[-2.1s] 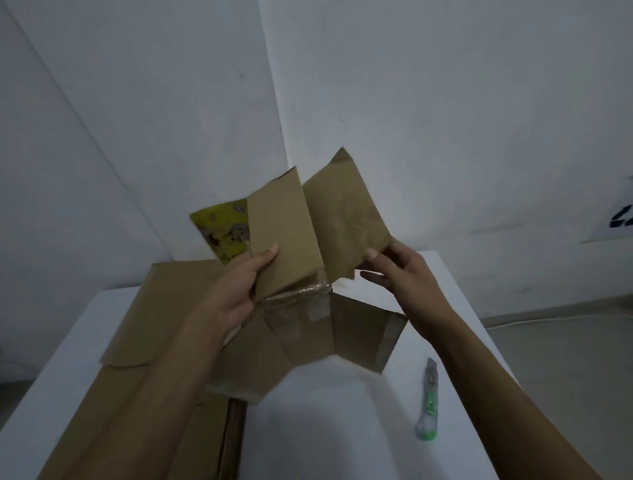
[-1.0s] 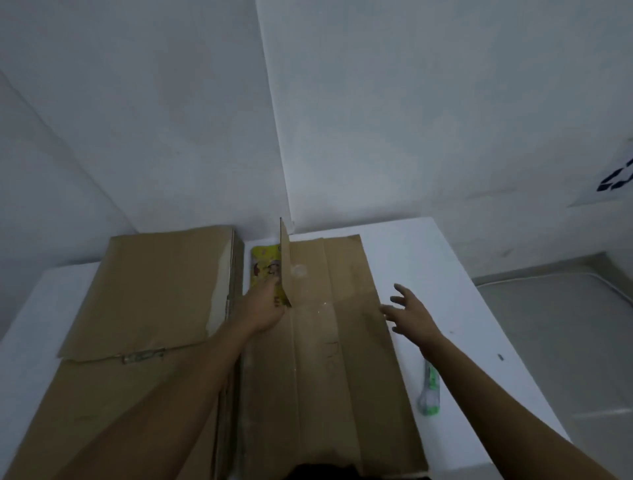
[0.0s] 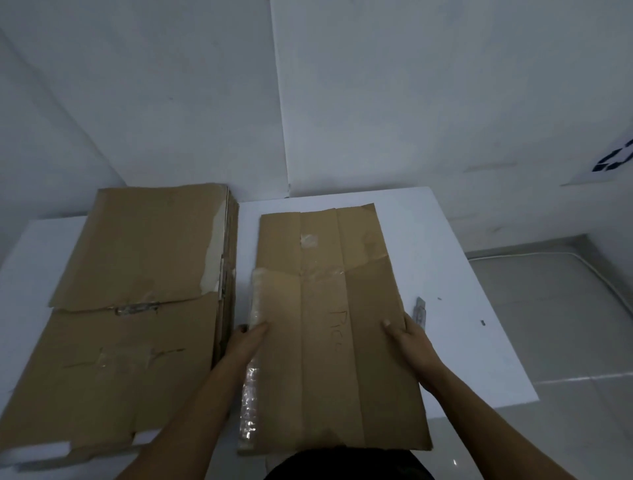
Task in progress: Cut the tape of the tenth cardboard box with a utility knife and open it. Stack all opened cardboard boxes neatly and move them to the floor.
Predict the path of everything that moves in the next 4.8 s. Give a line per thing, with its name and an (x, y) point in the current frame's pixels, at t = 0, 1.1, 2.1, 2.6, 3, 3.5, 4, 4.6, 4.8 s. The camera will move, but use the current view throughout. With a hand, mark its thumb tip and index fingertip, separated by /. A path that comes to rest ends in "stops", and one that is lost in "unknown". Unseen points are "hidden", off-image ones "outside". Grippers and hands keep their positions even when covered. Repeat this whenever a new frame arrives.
brown cardboard box marked Pico: (328, 322) (277, 309) (131, 314) (135, 312) (135, 309) (117, 313) outside (1, 365) (7, 364)
stack of flattened cardboard boxes: (133, 312) (133, 312) (133, 312) (122, 325) (122, 320) (100, 323) outside outside outside
left hand: (275, 317)/(259, 327) (221, 314)/(222, 282) (37, 331)/(33, 322) (53, 332)/(75, 342) (47, 312)/(78, 322) (21, 322)/(46, 315) outside outside outside
right hand: (385, 316)/(382, 310) (371, 312)/(355, 310) (188, 301)/(230, 295) (186, 313)/(220, 315) (184, 311)/(206, 324) (191, 311)/(239, 311) (53, 249)/outside (68, 290)/(56, 246) (67, 290)/(59, 251)

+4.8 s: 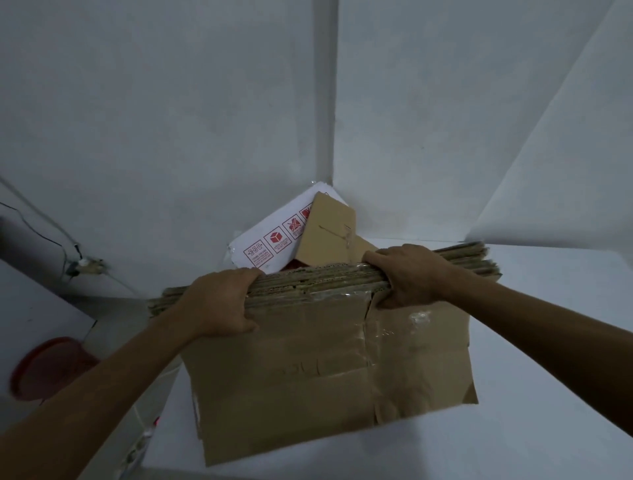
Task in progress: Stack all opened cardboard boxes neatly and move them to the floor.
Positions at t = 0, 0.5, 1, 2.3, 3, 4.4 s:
brown cardboard box marked Pico: (331, 361) (333, 390) (333, 369) (341, 365) (347, 366) hidden
stack of flattened cardboard boxes: (326, 317) (325, 337) (326, 315) (331, 309) (338, 315) hidden
flattened white box with red symbols: (292, 233) (292, 233) (307, 219) hidden hidden hidden
left hand: (261, 325)/(266, 276) (273, 231)/(241, 208) (281, 240)/(292, 224) (265, 294)/(266, 265) (294, 329)/(295, 257) unknown
right hand: (375, 304)/(367, 268) (391, 332)/(382, 297) (388, 317)/(375, 277) (383, 306)/(367, 263) (388, 309)/(380, 270) unknown

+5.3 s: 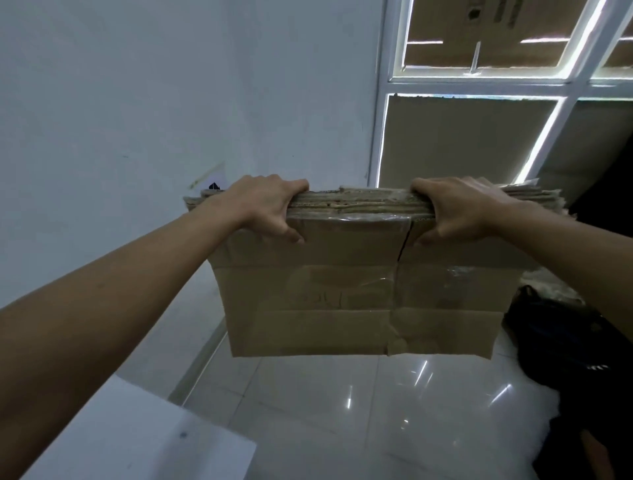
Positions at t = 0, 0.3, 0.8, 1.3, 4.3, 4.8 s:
brown cardboard box marked Pico: (361, 285) (344, 233) (301, 211) (283, 264) (270, 300) (271, 299)
stack of flattened cardboard boxes: (363, 257) (342, 214) (293, 201) (276, 260) (274, 303) (275, 301)
left hand: (305, 243)/(302, 201) (301, 205)/(294, 178) (270, 205)/(255, 194) (262, 270)/(247, 266) (244, 335)/(249, 341) unknown
right hand: (413, 246)/(414, 204) (375, 201)/(371, 173) (311, 186)/(302, 173) (282, 246)/(271, 241) (294, 267)/(295, 273) unknown

